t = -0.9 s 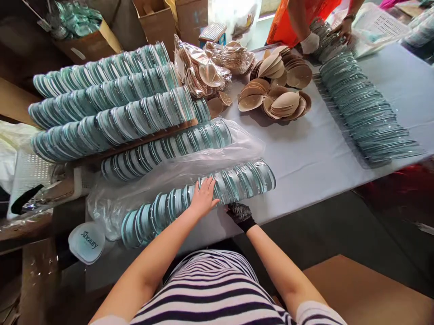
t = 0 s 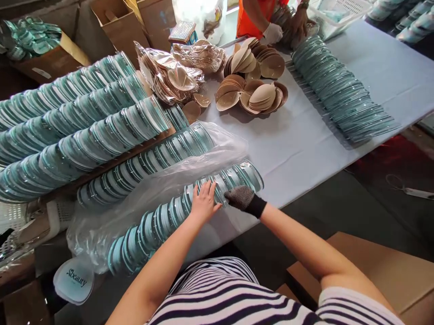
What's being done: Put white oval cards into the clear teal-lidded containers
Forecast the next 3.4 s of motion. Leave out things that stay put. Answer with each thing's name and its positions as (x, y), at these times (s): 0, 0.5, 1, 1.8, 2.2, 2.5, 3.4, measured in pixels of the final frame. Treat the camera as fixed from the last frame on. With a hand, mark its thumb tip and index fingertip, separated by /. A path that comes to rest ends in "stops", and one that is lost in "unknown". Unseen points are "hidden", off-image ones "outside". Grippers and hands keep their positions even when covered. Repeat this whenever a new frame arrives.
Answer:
clear teal-lidded container: (252, 177) (252, 177) (252, 177) (252, 177) (252, 177) (252, 177) (264, 177)
left hand: (221, 202)/(215, 182) (219, 208)/(215, 188) (215, 218)/(216, 200) (236, 197)/(227, 182) (236, 195)/(226, 181) (235, 197)/(226, 182) (245, 186)/(235, 170)
right hand: (227, 199)/(225, 196) (257, 176)/(261, 168) (250, 168)/(249, 169) unknown

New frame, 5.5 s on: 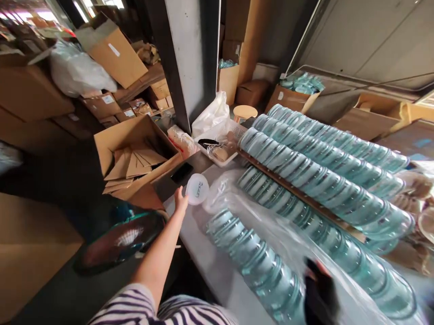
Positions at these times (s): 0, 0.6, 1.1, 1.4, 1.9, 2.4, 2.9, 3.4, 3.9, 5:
stack of white oval cards: (197, 189) (197, 186) (191, 180) (192, 174) (194, 178) (220, 199) outside outside outside outside
left hand: (187, 193)/(183, 186) (194, 196)/(190, 187) (187, 187)/(179, 180) (189, 181)/(188, 174) (190, 184)/(194, 178) (213, 200)/(217, 200) outside/(289, 317) outside outside outside
right hand: (282, 251)/(286, 237) (205, 188)/(208, 185) (195, 191)/(194, 187) (196, 183)/(198, 174) (196, 186)/(197, 182) (229, 199)/(229, 200) outside outside unknown

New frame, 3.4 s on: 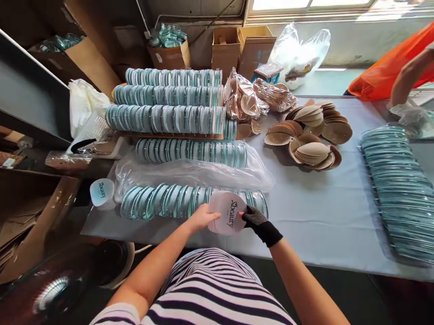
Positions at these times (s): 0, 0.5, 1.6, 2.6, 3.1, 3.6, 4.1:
stack of white oval cards: (227, 212) (230, 217) (243, 184) (262, 191) (262, 193) (261, 188) (261, 199)
white oval card: hidden (242, 217) (279, 234) hidden hidden hidden hidden
left hand: (222, 219)/(225, 214) (226, 219)/(230, 208) (238, 190)/(240, 184) (260, 192)/(257, 187) (260, 195)/(257, 189) (258, 193)/(256, 188) (260, 201)/(256, 194)

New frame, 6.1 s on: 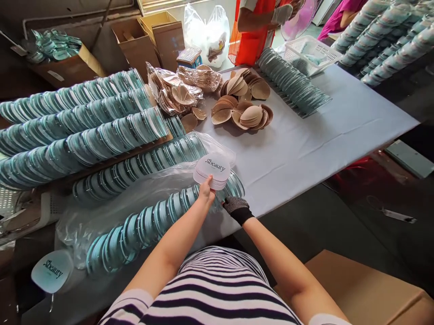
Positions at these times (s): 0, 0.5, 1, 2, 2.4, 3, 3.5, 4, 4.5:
stack of white oval cards: (212, 171) (206, 188) (201, 193) (193, 177) (194, 177) (186, 193) (181, 183) stops
white oval card: hidden (213, 183) (210, 185) (213, 201) hidden hidden hidden hidden hidden
white oval card: hidden hidden hidden hidden hidden (192, 186) (214, 222) (203, 211) hidden
left hand: (211, 175)/(207, 170) (211, 192)/(206, 184) (207, 193)/(202, 187) (193, 182)/(190, 177) (194, 183)/(189, 177) (191, 193)/(187, 187) (181, 188)/(178, 184) (183, 188)/(180, 184) (184, 188)/(182, 184)
right hand: (222, 202)/(224, 207) (220, 191)/(225, 176) (221, 192)/(224, 182) (216, 208)/(217, 208) (209, 208)/(208, 211) (203, 191)/(202, 182) (224, 228)/(221, 222) (207, 218)/(209, 218) (199, 216)/(200, 216)

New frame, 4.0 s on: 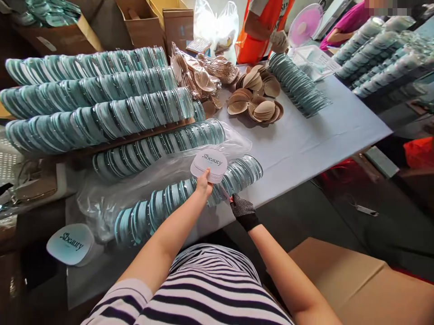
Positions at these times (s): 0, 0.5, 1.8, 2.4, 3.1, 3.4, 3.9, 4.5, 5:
stack of white oval cards: (209, 164) (210, 166) (199, 170) (200, 171) (201, 170) (196, 180) (183, 180) (184, 174) (184, 176)
white oval card: hidden hidden hidden hidden hidden (202, 174) (206, 184) (200, 198) hidden
left hand: (209, 169)/(205, 165) (211, 169)/(206, 166) (200, 174)/(196, 169) (200, 175)/(196, 170) (201, 174)/(196, 170) (198, 181)/(194, 175) (187, 182)/(183, 176) (185, 177)/(180, 171) (184, 179)/(180, 173)
right hand: (231, 198)/(231, 198) (222, 196)/(221, 197) (219, 203)/(221, 202) (211, 199)/(208, 196) (206, 201)/(210, 204) (220, 182)/(221, 175) (211, 198)/(209, 196) (202, 207)/(204, 205) (198, 203)/(198, 205)

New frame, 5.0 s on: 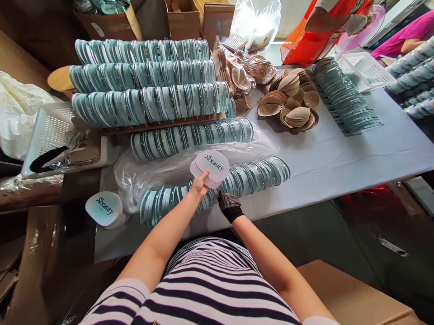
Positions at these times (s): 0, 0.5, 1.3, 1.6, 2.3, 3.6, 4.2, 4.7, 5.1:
stack of white oval cards: (210, 168) (206, 174) (194, 171) (190, 170) (195, 176) (197, 187) (198, 194) (197, 190) (179, 180)
white oval card: hidden (213, 170) (205, 198) hidden hidden hidden hidden hidden hidden
white oval card: hidden hidden hidden hidden hidden hidden hidden (213, 178) (214, 203)
left hand: (209, 171)/(206, 164) (209, 176)/(204, 169) (193, 175)/(189, 168) (189, 174)/(187, 170) (196, 179)/(190, 173) (195, 192)/(190, 182) (193, 198)/(194, 186) (202, 195)/(198, 183) (179, 186)/(174, 180)
right hand: (218, 196)/(217, 199) (227, 178)/(231, 167) (208, 206)/(209, 203) (209, 204)/(207, 205) (216, 178)/(220, 168) (215, 191)/(221, 176) (220, 192)/(220, 189) (222, 185)/(223, 186) (226, 207)/(224, 203)

